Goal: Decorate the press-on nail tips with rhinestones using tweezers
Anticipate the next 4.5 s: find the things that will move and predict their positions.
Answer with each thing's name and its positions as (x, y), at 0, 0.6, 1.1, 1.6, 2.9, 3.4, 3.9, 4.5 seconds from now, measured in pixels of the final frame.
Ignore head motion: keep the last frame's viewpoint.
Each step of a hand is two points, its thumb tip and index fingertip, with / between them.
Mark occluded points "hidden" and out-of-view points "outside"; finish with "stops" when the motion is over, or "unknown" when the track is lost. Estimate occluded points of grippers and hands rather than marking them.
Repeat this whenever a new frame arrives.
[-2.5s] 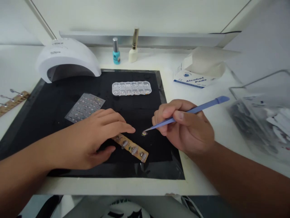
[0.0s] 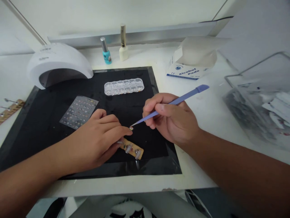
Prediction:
purple tweezers: (171, 105) (171, 104) (168, 111) (162, 117) (160, 118) (158, 119) stops
small gold nail sticker: (131, 128) (132, 128) (129, 136) (120, 141) (118, 138) stops
left hand: (121, 138)/(131, 135) (121, 144)/(135, 133) (114, 147)/(129, 127) (118, 139)/(123, 144) (118, 137)/(123, 141) (118, 137)/(124, 137) (113, 139)/(123, 137) (113, 140)/(123, 135)
right hand: (149, 106)/(148, 110) (150, 104)/(147, 110) (148, 112)/(144, 117) (138, 122)/(135, 127) (135, 123)/(129, 129) (135, 125)/(129, 130) (136, 127)/(128, 133) (135, 127)/(127, 133)

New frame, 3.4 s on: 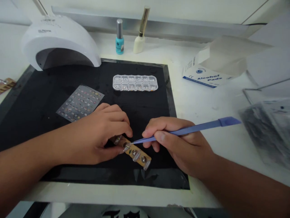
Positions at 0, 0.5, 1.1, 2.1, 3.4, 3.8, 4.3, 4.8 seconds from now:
purple tweezers: (184, 131) (187, 134) (185, 134) (185, 133) (186, 131) (194, 118) (195, 114) (194, 114)
left hand: (124, 141)/(131, 142) (117, 141)/(129, 141) (117, 142)/(130, 139) (113, 144)/(134, 135) (114, 155)/(133, 154) (118, 136)/(127, 146) (119, 141)/(133, 155) (116, 132)/(129, 146)
right hand: (150, 131)/(143, 138) (150, 135)/(142, 142) (149, 134)/(140, 141) (148, 134)/(139, 140) (148, 133)/(143, 138) (161, 113)/(160, 117) (165, 109)/(162, 113) (165, 111)/(161, 114)

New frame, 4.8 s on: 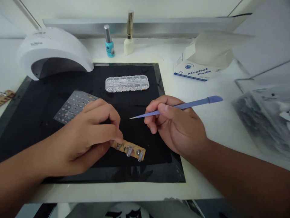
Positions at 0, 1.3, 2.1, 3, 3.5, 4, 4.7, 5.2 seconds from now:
purple tweezers: (177, 108) (183, 106) (180, 112) hidden hidden hidden hidden hidden
clear nail sticker sheet: (76, 107) (86, 107) (84, 108) (53, 114) (116, 171) (122, 171) (128, 159) (130, 158)
wooden stand with press-on nail tips: (125, 147) (126, 156) stops
left hand: (108, 131)/(121, 143) (94, 105)/(90, 85) (90, 100)/(87, 88) (64, 72)/(65, 59) (122, 133)/(128, 125) (129, 149)/(136, 152) (133, 152)/(136, 164) (134, 157)/(136, 169)
right hand: (152, 107)/(148, 110) (156, 101)/(148, 107) (150, 109)/(145, 113) unknown

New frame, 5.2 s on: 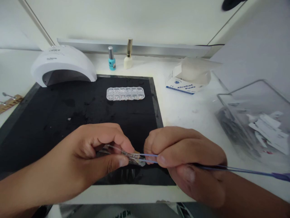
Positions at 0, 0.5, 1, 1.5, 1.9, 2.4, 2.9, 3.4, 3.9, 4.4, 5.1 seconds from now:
purple tweezers: (206, 167) (208, 167) (206, 165) (202, 163) (201, 162) (195, 158) (194, 157) (194, 158) (195, 161) (194, 155) (201, 158)
clear nail sticker sheet: (126, 156) (126, 158) (127, 160) (129, 169) (130, 171) (129, 173) (130, 173) (130, 174) (129, 173) (129, 174) (131, 170)
left hand: (129, 155)/(130, 164) (132, 157)/(132, 164) (131, 157)/(132, 164) (133, 167)/(133, 170) (133, 175)/(131, 177) (133, 177)/(133, 180) (133, 180)/(133, 182) (132, 179)/(132, 181) (134, 177)/(136, 179) (134, 180)/(133, 180) (134, 171)/(133, 171)
right hand: (174, 169)/(158, 174) (179, 171)/(160, 179) (179, 170)/(162, 180) (178, 171)/(165, 181) (181, 172)/(167, 186) (177, 169)/(165, 182) (182, 171)/(168, 183) (178, 160)/(164, 177) (186, 177)/(169, 189) (197, 162)/(174, 183) (180, 158)/(173, 185)

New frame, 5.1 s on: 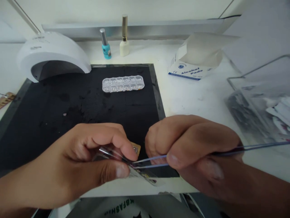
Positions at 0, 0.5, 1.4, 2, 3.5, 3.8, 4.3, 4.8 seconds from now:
clear nail sticker sheet: (129, 165) (129, 167) (130, 165) (130, 166) (130, 163) (127, 165) (117, 179) (79, 107)
small pink nail sticker: hidden hidden hidden hidden hidden hidden (128, 164) (126, 148)
left hand: (132, 167)/(132, 167) (130, 172)/(133, 168) (130, 167)/(134, 168) (131, 166)/(133, 169) (131, 162)/(135, 165) (130, 161)/(131, 163) (131, 143)/(136, 155) (79, 82)/(79, 81)

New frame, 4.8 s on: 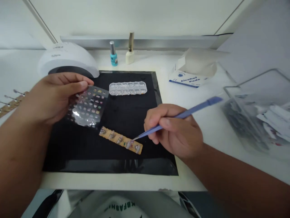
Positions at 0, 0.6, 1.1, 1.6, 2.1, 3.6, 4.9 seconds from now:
purple tweezers: (179, 117) (178, 123) (168, 125) (167, 125) (165, 125) stops
wooden stand with press-on nail tips: (121, 140) (121, 140) (124, 141) (124, 143) (124, 143) (127, 143) (130, 141)
small pink nail sticker: (132, 141) (121, 148) (128, 142) (128, 141) (127, 141) (127, 140) hidden
left hand: (91, 85)/(91, 84) (101, 111)/(107, 106) (113, 139)/(125, 134) (112, 138)/(114, 143) (115, 146)/(115, 144) (128, 143)/(123, 144) (122, 145)/(121, 151)
right hand: (157, 120)/(150, 127) (146, 123)/(144, 128) (143, 127)/(138, 131) (145, 128)/(137, 133) (144, 127)/(136, 132) (143, 129)/(136, 132) (143, 130)/(135, 132)

